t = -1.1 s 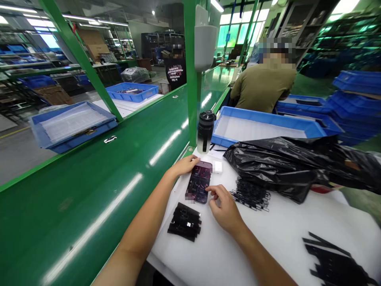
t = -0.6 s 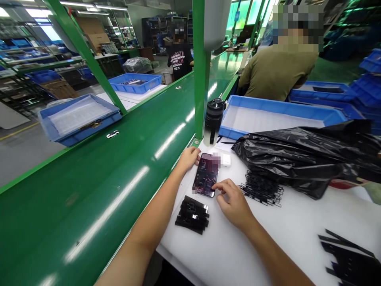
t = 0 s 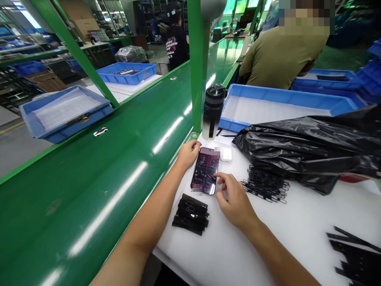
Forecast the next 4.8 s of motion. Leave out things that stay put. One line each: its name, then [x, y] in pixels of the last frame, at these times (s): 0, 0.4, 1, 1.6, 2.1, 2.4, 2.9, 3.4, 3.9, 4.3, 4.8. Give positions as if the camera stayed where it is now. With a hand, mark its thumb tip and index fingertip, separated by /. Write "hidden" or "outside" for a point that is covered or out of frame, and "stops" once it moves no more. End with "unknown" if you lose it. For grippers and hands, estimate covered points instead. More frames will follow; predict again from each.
right hand: [221, 189]/[214, 176] [213, 183]/[218, 163] [212, 182]/[218, 163] [218, 181]/[216, 167] [220, 183]/[217, 167] [220, 182]/[216, 168] [220, 182]/[217, 168] [221, 183]/[216, 171] [221, 183]/[215, 174] [218, 187]/[208, 182] [222, 183]/[216, 167]

